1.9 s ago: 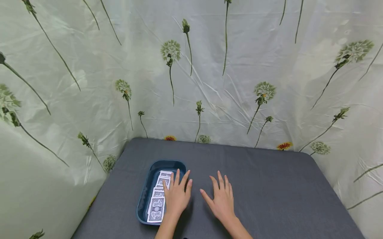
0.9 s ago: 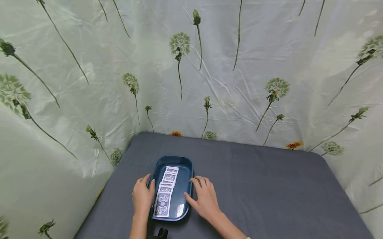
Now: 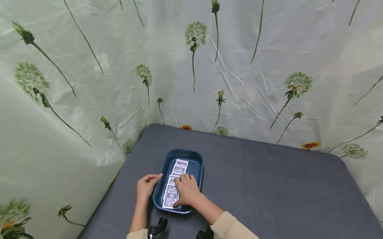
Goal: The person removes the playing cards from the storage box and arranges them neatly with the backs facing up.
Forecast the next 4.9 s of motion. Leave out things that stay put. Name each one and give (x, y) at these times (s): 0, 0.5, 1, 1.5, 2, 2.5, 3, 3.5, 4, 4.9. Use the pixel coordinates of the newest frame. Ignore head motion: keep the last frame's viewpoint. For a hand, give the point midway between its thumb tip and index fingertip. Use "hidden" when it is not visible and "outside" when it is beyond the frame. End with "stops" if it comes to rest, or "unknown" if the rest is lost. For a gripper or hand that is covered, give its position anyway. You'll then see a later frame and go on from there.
blue-backed playing card: (171, 197) (170, 195) (169, 194) (170, 192) (197, 168) (218, 174) (213, 178) stops
right hand: (172, 195) (171, 197) (169, 197) (167, 194) (195, 170) (215, 176) (210, 180) (211, 177) (198, 170) (169, 191)

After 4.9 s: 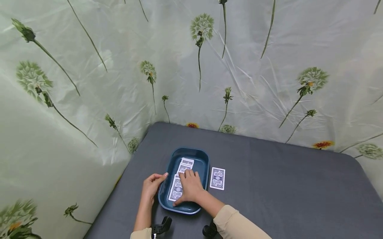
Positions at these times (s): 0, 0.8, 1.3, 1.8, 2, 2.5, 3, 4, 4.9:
blue-backed playing card: (176, 189) (175, 193) (191, 169) (226, 170) (239, 170) (237, 180) stops
right hand: (174, 191) (174, 195) (188, 170) (224, 171) (237, 171) (235, 181) (234, 182) (214, 174) (180, 184)

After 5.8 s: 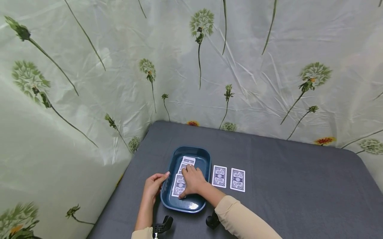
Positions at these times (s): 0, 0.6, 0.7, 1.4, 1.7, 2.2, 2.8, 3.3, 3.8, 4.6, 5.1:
blue-backed playing card: (179, 186) (182, 177) (185, 174) (226, 165) (235, 166) (256, 174) (258, 184) stops
right hand: (179, 186) (181, 178) (183, 175) (225, 166) (236, 168) (257, 176) (258, 186) (257, 185) (249, 176) (195, 173) (182, 182)

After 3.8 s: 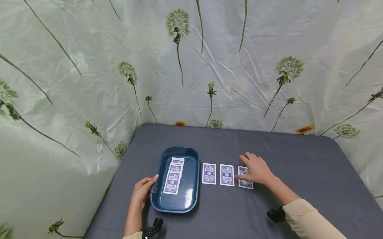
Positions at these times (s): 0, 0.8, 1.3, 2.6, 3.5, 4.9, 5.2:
blue-backed playing card: (172, 183) (172, 183) (172, 183) (168, 183) (189, 166) (266, 180) (266, 181)
right hand: (236, 170) (183, 173) (171, 183) (168, 186) (190, 169) (266, 182) (260, 175)

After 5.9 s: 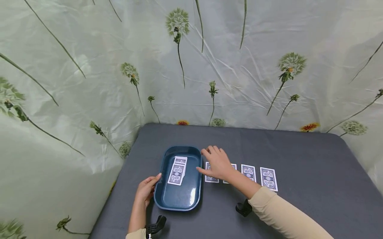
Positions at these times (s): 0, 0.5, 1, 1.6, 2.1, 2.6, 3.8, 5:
blue-backed playing card: (176, 174) (176, 174) (175, 174) (175, 173) (201, 159) (251, 166) (293, 182) (291, 183)
right hand: (197, 162) (174, 172) (174, 175) (174, 175) (199, 160) (251, 168) (293, 184) (207, 158)

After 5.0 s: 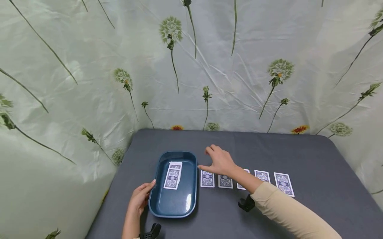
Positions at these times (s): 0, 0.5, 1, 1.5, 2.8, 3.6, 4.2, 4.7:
blue-backed playing card: (172, 179) (172, 179) (170, 177) (171, 176) (206, 159) (298, 175) (307, 185) (306, 186)
right hand: (202, 163) (171, 173) (166, 178) (167, 179) (202, 160) (294, 177) (303, 186) (304, 188)

